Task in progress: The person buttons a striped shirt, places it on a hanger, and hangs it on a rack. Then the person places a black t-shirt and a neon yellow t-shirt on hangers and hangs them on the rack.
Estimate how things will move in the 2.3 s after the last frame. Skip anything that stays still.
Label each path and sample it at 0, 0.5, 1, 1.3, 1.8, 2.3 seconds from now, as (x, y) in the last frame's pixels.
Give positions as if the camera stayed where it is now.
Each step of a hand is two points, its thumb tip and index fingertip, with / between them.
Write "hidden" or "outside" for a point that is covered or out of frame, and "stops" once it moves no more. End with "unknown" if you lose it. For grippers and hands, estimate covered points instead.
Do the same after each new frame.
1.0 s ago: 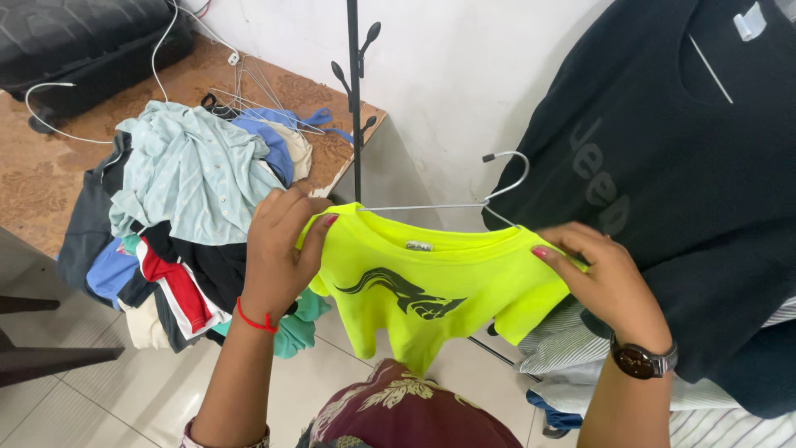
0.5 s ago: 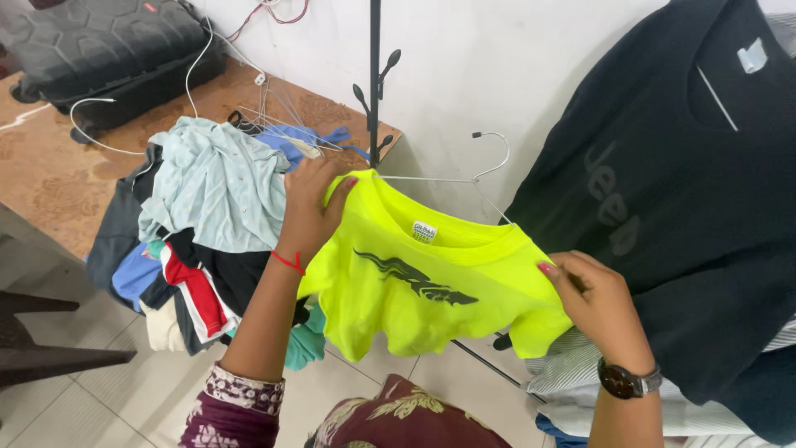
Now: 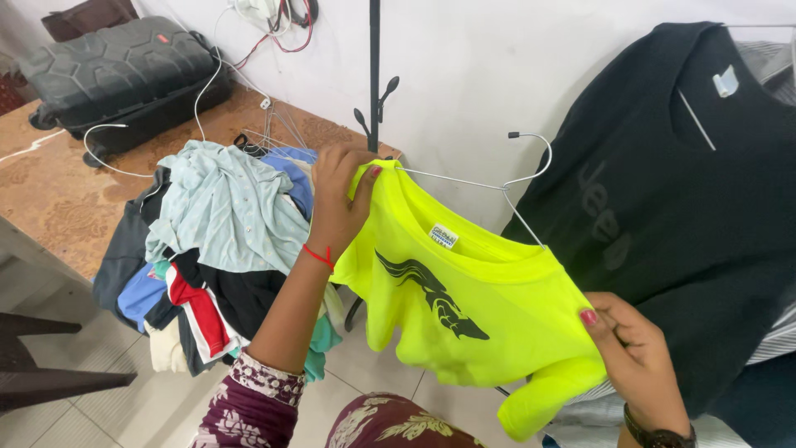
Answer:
neon yellow t-shirt: (454, 301) (491, 300) (552, 226) (577, 194) (574, 203) (571, 191)
metal wire hanger: (502, 188) (543, 177) (728, 60) outside (701, 14) (703, 7)
left hand: (378, 169)/(375, 161) (409, 161)/(407, 139) (545, 294)/(549, 250) (586, 378)/(583, 315) (562, 353)/(552, 320) (536, 329)/(533, 310)
right hand: (589, 316)/(571, 305) (619, 319)/(606, 309) (753, 258)/(722, 241) (754, 180)/(724, 166) (642, 156)/(631, 143) (639, 166)/(651, 145)

